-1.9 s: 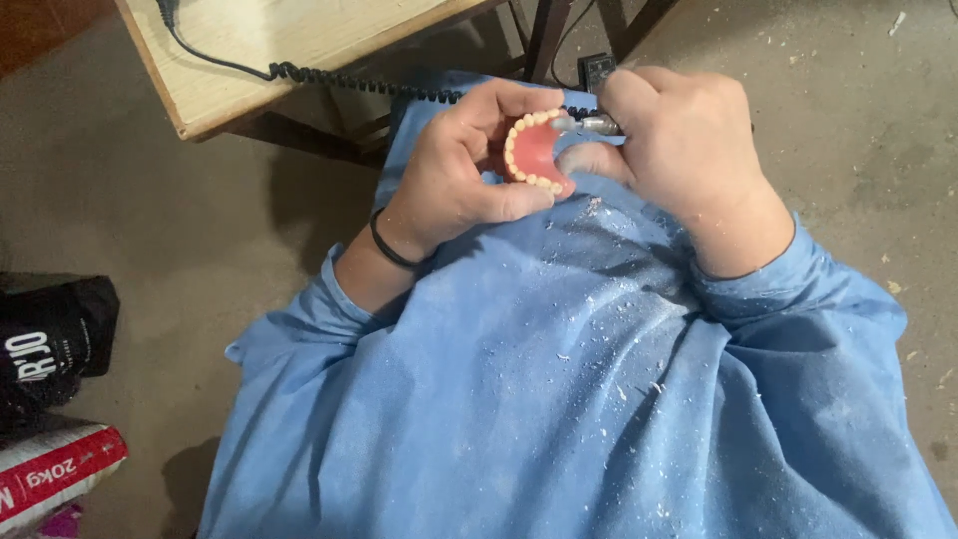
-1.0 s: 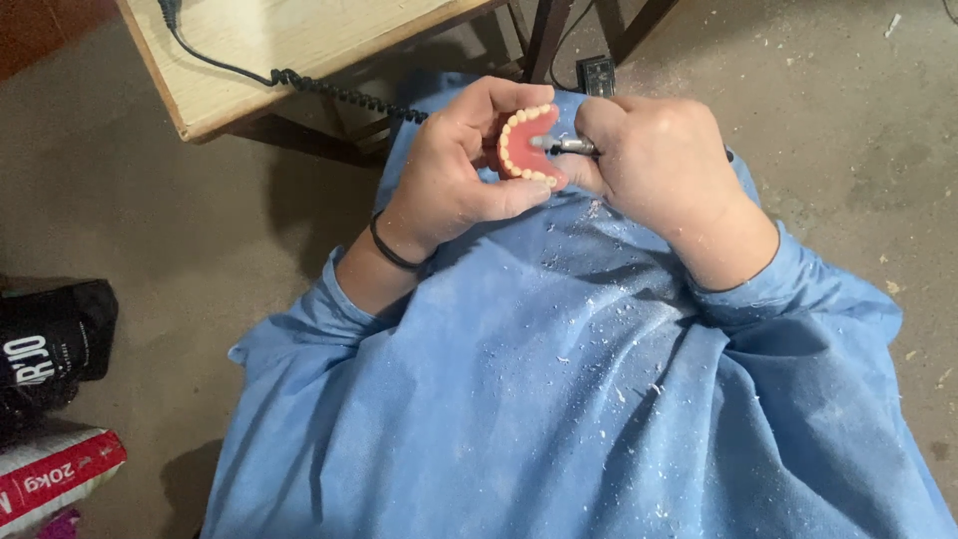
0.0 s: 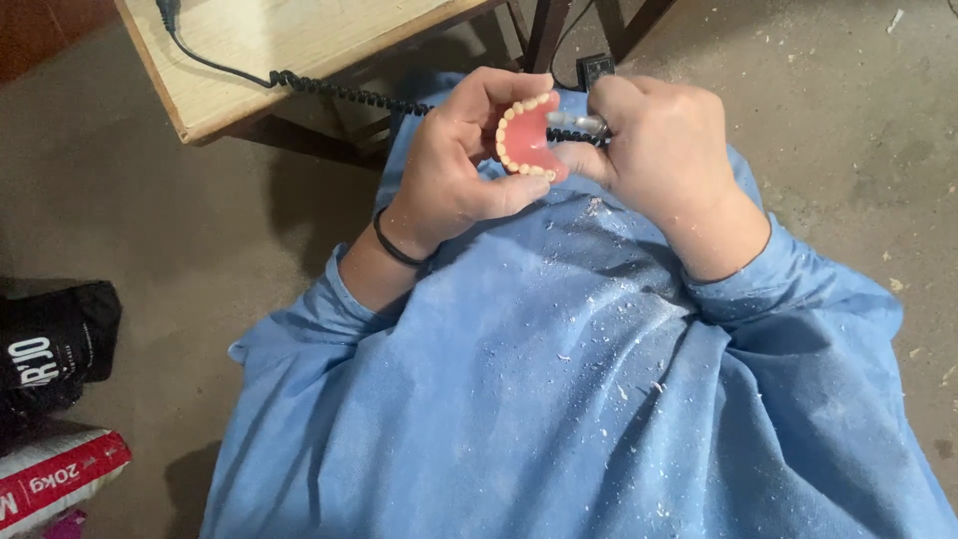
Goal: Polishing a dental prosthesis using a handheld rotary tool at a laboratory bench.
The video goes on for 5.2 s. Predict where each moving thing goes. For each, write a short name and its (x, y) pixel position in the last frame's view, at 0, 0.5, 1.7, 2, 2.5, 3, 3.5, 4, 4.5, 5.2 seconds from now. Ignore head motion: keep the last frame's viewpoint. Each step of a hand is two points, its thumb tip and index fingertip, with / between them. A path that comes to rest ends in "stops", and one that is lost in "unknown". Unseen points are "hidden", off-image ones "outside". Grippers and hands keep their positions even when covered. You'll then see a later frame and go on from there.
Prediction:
pink denture with white teeth: (525, 138) (524, 143) (541, 150) (539, 148) (537, 143) (539, 142) (539, 133) (528, 139) (530, 136) (511, 167)
rotary handpiece with coiled cord: (599, 126) (609, 148) (615, 155) (615, 149) (620, 138) (618, 145) (629, 117) (594, 151) (598, 134) (588, 150)
left hand: (548, 181)/(545, 90) (535, 181)/(543, 92) (548, 166)/(530, 119) (545, 162)/(525, 120) (542, 155)/(522, 115) (544, 154)/(525, 117) (542, 150)/(537, 88) (522, 121)/(512, 132) (518, 115)/(505, 161) (515, 117)/(495, 177)
right hand: (549, 166)/(618, 131) (556, 185)/(620, 145) (569, 184)/(611, 152) (567, 187)/(611, 148) (560, 185)/(633, 134) (558, 188)/(634, 142) (554, 177)/(642, 117) (543, 179)/(621, 150) (531, 181)/(617, 137) (530, 196)/(618, 145)

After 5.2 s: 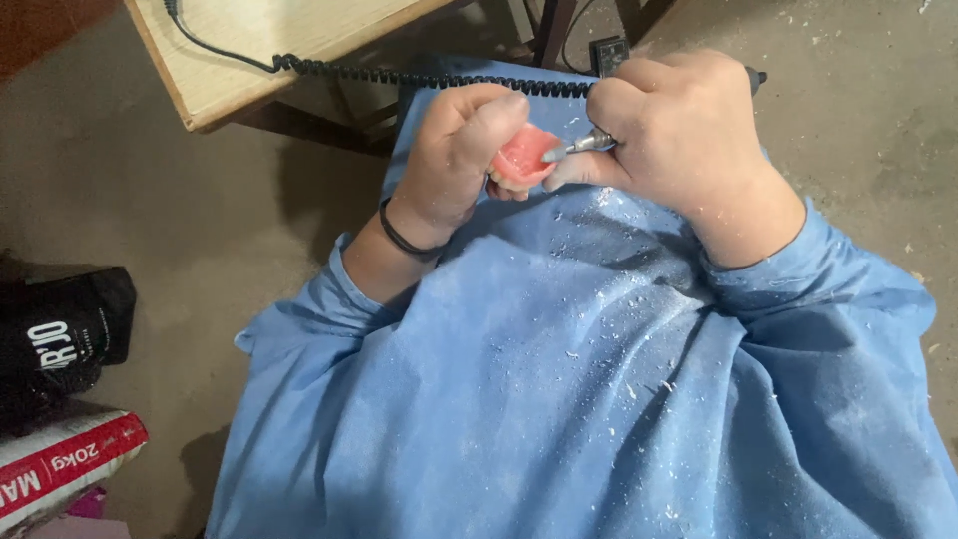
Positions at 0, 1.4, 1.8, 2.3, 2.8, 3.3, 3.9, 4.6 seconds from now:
pink denture with white teeth: (522, 157) (534, 140) (536, 121) (538, 110) (528, 119) (510, 133) (520, 145) (528, 153)
rotary handpiece with coiled cord: (603, 139) (609, 124) (607, 124) (606, 116) (610, 118) (584, 137) (569, 163) (579, 141)
left hand: (527, 105)/(506, 168) (518, 103)/(484, 149) (520, 104)/(484, 153) (524, 104)/(486, 154) (510, 91)/(495, 139) (473, 85)/(521, 119) (508, 85)/(535, 138) (521, 81)/(537, 146)
right hand: (541, 187)/(634, 134) (544, 160)/(644, 131) (549, 150)/(639, 125) (545, 137)/(642, 124) (549, 160)/(629, 118) (536, 171)/(594, 136) (531, 197)/(596, 148) (527, 191)/(609, 132)

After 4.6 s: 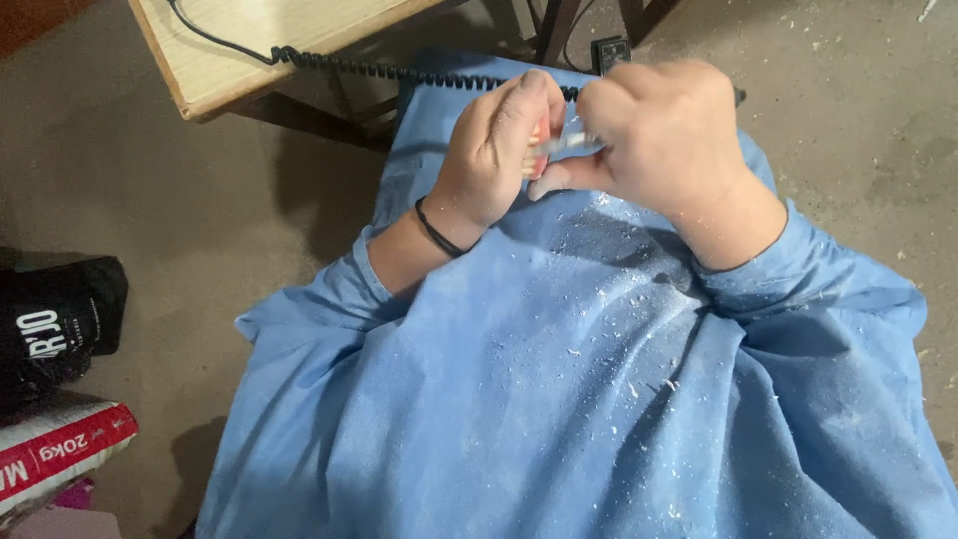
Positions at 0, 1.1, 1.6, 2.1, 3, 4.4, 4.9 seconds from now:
pink denture with white teeth: (536, 148) (532, 141) (540, 156) (541, 161) (558, 126) (542, 119) (548, 134)
rotary handpiece with coiled cord: (585, 138) (571, 165) (595, 133) (603, 134) (649, 119) (623, 143) (609, 143)
left hand: (531, 76)/(544, 142) (525, 68)/(548, 147) (526, 83)/(551, 163) (533, 90)/(560, 162) (556, 122)/(548, 101) (590, 183)/(569, 41) (581, 189)/(585, 65)
right hand: (532, 187)/(616, 130) (534, 190)/(602, 147) (527, 203)/(618, 131) (532, 200)/(619, 129) (578, 133)/(596, 125) (565, 159)/(600, 156) (570, 170)/(640, 138)

